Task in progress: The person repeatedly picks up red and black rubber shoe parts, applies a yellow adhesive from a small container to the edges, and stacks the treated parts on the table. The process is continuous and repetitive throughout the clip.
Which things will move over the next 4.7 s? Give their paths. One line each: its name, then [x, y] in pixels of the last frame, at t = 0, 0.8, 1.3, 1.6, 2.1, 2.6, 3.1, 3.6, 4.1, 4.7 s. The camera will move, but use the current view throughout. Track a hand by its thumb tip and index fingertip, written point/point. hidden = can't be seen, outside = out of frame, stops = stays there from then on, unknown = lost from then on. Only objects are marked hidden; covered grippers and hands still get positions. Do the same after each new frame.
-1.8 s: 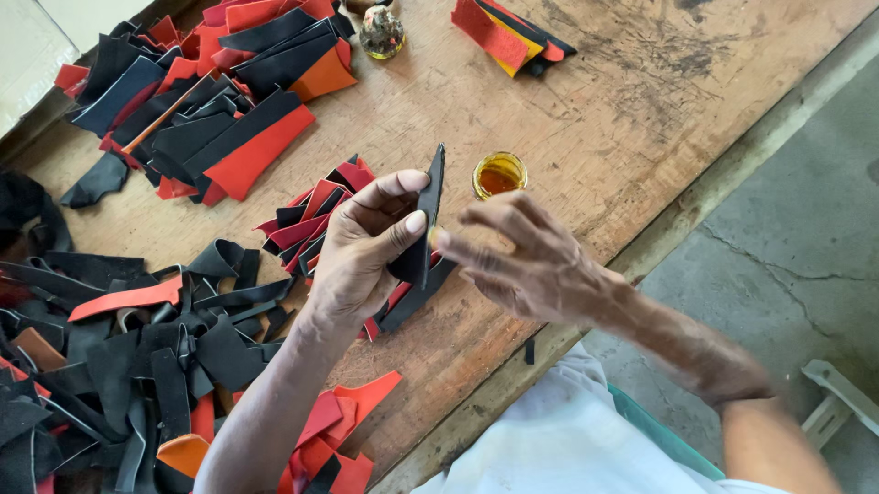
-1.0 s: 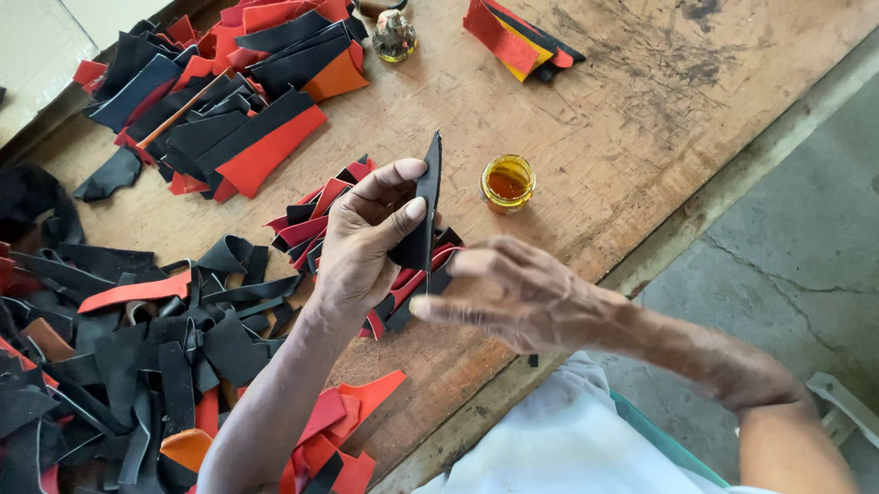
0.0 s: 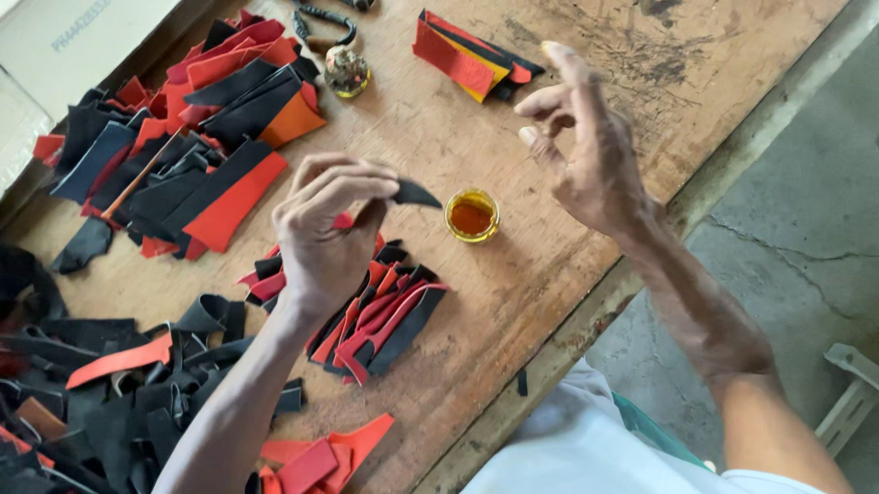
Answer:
black rubber piece with rounded end: [412, 193] [451, 9] [473, 12] [472, 14] [467, 32] [469, 44] [457, 54] [443, 42] [433, 57] [406, 97]
left hand: [384, 205]/[387, 191] [444, 85]/[447, 77] [452, 84]/[455, 76] [450, 94]/[455, 77] [461, 91]/[459, 79] [422, 52]/[414, 34] [421, 49]/[404, 36] [439, 48]/[394, 31] [408, 198]/[413, 184] [420, 326]/[411, 316]
right hand: [523, 119]/[552, 42] [509, 123]/[498, 68] [515, 126]/[506, 74] [512, 131]/[504, 75] [527, 112]/[512, 75] [521, 108]/[493, 74] [530, 108]/[500, 63] [495, 83]/[466, 42] [543, 162]/[527, 129] [487, 264]/[478, 222]

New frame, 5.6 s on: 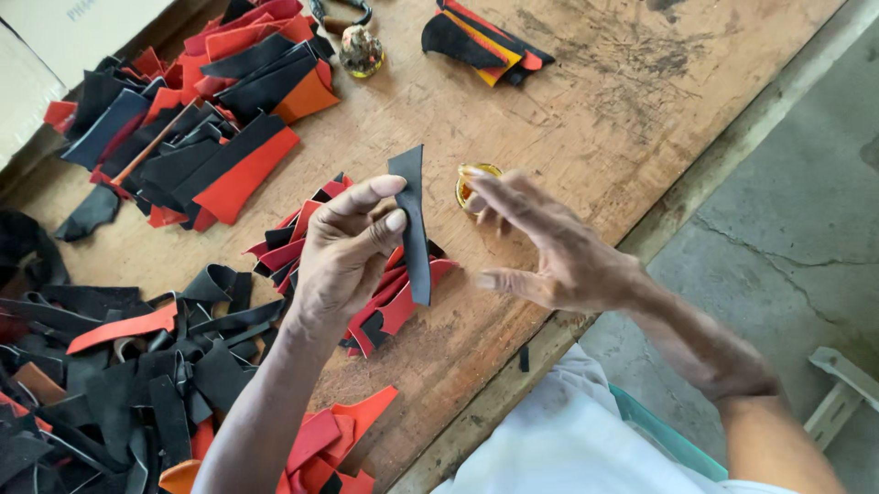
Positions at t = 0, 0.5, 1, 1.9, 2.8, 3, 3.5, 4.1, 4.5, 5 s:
long dark grey rubber strip: [413, 224] [431, 226] [424, 199] [406, 169] [423, 184] [398, 100] [459, 42] [459, 51] [460, 49] [462, 38]
left hand: [394, 218]/[397, 183] [412, 216]/[416, 177] [406, 201]/[407, 152] [397, 181]/[391, 129] [408, 185]/[407, 129] [394, 120]/[377, 77] [446, 79]/[455, 62] [445, 89]/[457, 74] [446, 88]/[458, 73] [444, 78]/[454, 65]
right hand: [479, 285]/[476, 182] [466, 274]/[461, 142] [466, 287]/[441, 200] [457, 280]/[416, 260] [453, 224]/[412, 184] [477, 273]/[441, 267] [516, 218]/[503, 177] [515, 205]/[504, 163] [521, 194]/[519, 148] [590, 75]/[616, 19]

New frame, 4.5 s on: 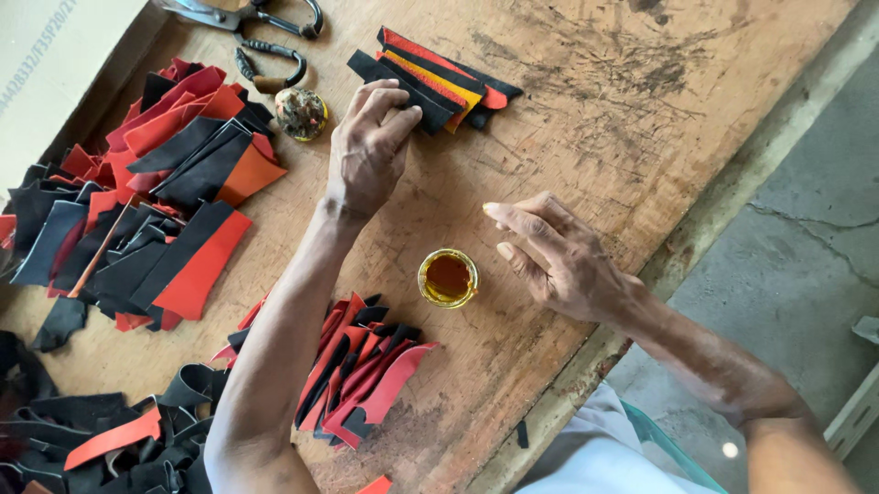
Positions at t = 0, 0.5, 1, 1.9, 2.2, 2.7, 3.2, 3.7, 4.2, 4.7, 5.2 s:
black rubber piece with rounded end: [423, 88] [423, 88] [423, 88] [423, 88] [411, 89] [416, 98] [431, 95] [439, 121] [465, 74] [470, 79] [453, 90]
long dark grey rubber strip: [409, 96] [408, 88] [379, 75] [397, 176] stops
orange-red rubber piece: [435, 85] [435, 85] [435, 85] [435, 85] [435, 85] [425, 82] [438, 78] [446, 107] [465, 58] [525, 13] [468, 37]
left hand: [406, 127]/[416, 111] [402, 118]/[410, 105] [363, 102]/[365, 96] [371, 127]/[349, 100] [397, 107]/[364, 71] [384, 112]/[361, 101] [393, 93]/[396, 77] [382, 145]/[383, 107] [413, 97]/[411, 52] [399, 88]/[409, 34] [399, 91]/[390, 68]
right hand: [506, 250]/[494, 207] [563, 129]/[585, 70] [478, 105]/[449, 35] [520, 12]/outside [461, 92]/[447, 44] [467, 89]/[452, 49] [470, 87]/[446, 36] [475, 40]/[467, 11] [474, 86]/[475, 31] [536, 19]/outside [484, 53]/outside

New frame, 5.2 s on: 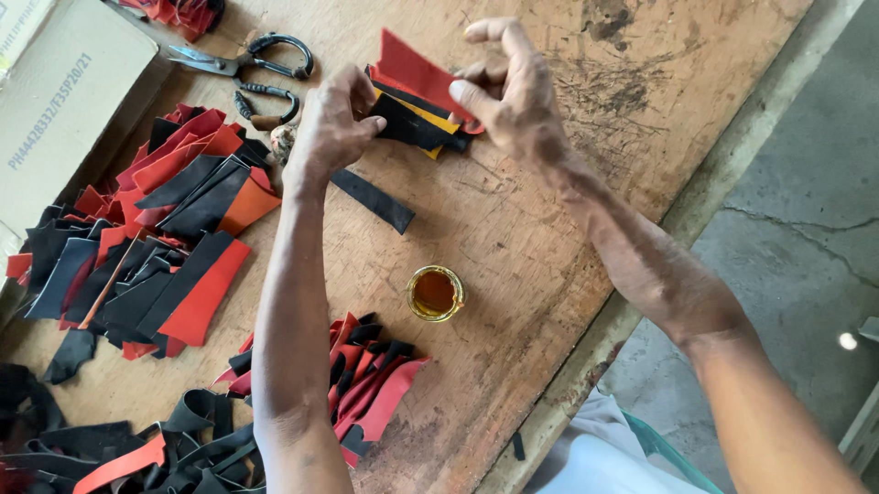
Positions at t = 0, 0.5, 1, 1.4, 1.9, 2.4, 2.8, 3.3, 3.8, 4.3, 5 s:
black rubber piece with rounded end: [412, 126] [387, 120] [387, 120] [387, 120] [387, 120] [387, 120] [387, 120] hidden hidden hidden hidden
long dark grey rubber strip: [372, 199] [372, 199] [372, 199] [372, 199] [372, 199] [374, 203] [373, 154] [398, 137] [409, 142] [409, 148] [373, 170]
orange-red rubber piece: [424, 77] [399, 130] [402, 133] [404, 135] [404, 136] [397, 124] stops
crimson rubber strip: [389, 398] [389, 398] [389, 398] [389, 398] [389, 398] [389, 398] [389, 398] [389, 398] [389, 398] [389, 398] [414, 391]
left hand: [382, 119]/[372, 98] [380, 155]/[382, 116] [377, 116]/[370, 115] [380, 114]/[367, 119] [361, 107]/[372, 113] [367, 192]/[325, 158] [350, 128]/[326, 94] [384, 116]/[356, 88] [420, 156]/[377, 125] [429, 157]/[374, 117] [402, 388]/[399, 375]
right hand: [455, 81]/[468, 29] [432, 128]/[438, 80] [430, 138]/[433, 97] [431, 137]/[434, 97] [435, 127]/[402, 89] [434, 120]/[417, 86] [435, 118]/[414, 73] [423, 142]/[414, 88] [434, 144]/[415, 88] [451, 111]/[423, 67] [493, 377]/[460, 316]

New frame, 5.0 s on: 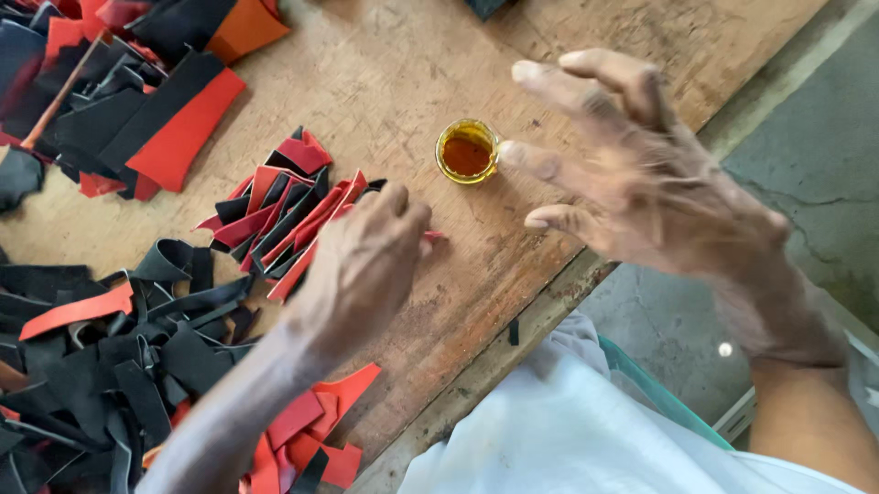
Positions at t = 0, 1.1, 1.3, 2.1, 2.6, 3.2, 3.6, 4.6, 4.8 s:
crimson rubber strip: [431, 236] [364, 208] [384, 210] [382, 170] [366, 138] [382, 168] [415, 96] outside outside
left hand: [409, 245]/[407, 231] [351, 186]/[351, 131] [367, 189]/[369, 126] [363, 179]/[344, 68] [361, 170]/[318, 30] [374, 192]/[349, 67] [376, 109]/[381, 80] outside outside
right hand: [519, 230]/[497, 157] [494, 199]/[496, 121] [461, 264]/[437, 124] [444, 260]/[406, 163] [449, 253]/[420, 183] [438, 174]/[395, 169] [508, 17]/outside outside outside

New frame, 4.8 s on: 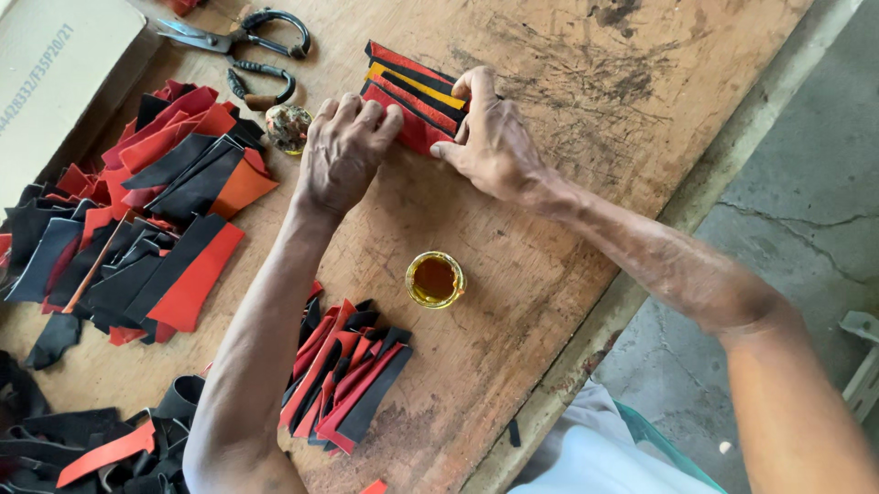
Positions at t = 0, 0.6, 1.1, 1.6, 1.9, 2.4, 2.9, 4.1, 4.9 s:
black rubber strip with angled end: [374, 395] [374, 395] [414, 371] [408, 396] [386, 397] [383, 422] [362, 394] [377, 412] [386, 143]
left hand: [377, 130]/[389, 114] [347, 209]/[348, 185] [388, 420]/[396, 382] [390, 408]/[386, 394] [383, 393]/[373, 370] [367, 424]/[361, 373] [344, 397]/[336, 348] [359, 413]/[347, 351] [395, 165]/[392, 159]
right hand: [435, 146]/[462, 91] [491, 241]/[486, 163] [478, 336]/[455, 296] [487, 336]/[453, 299] [484, 344]/[465, 313] [438, 437]/[383, 319] [437, 402]/[377, 365] [432, 266]/[379, 254] [480, 230]/[486, 165]

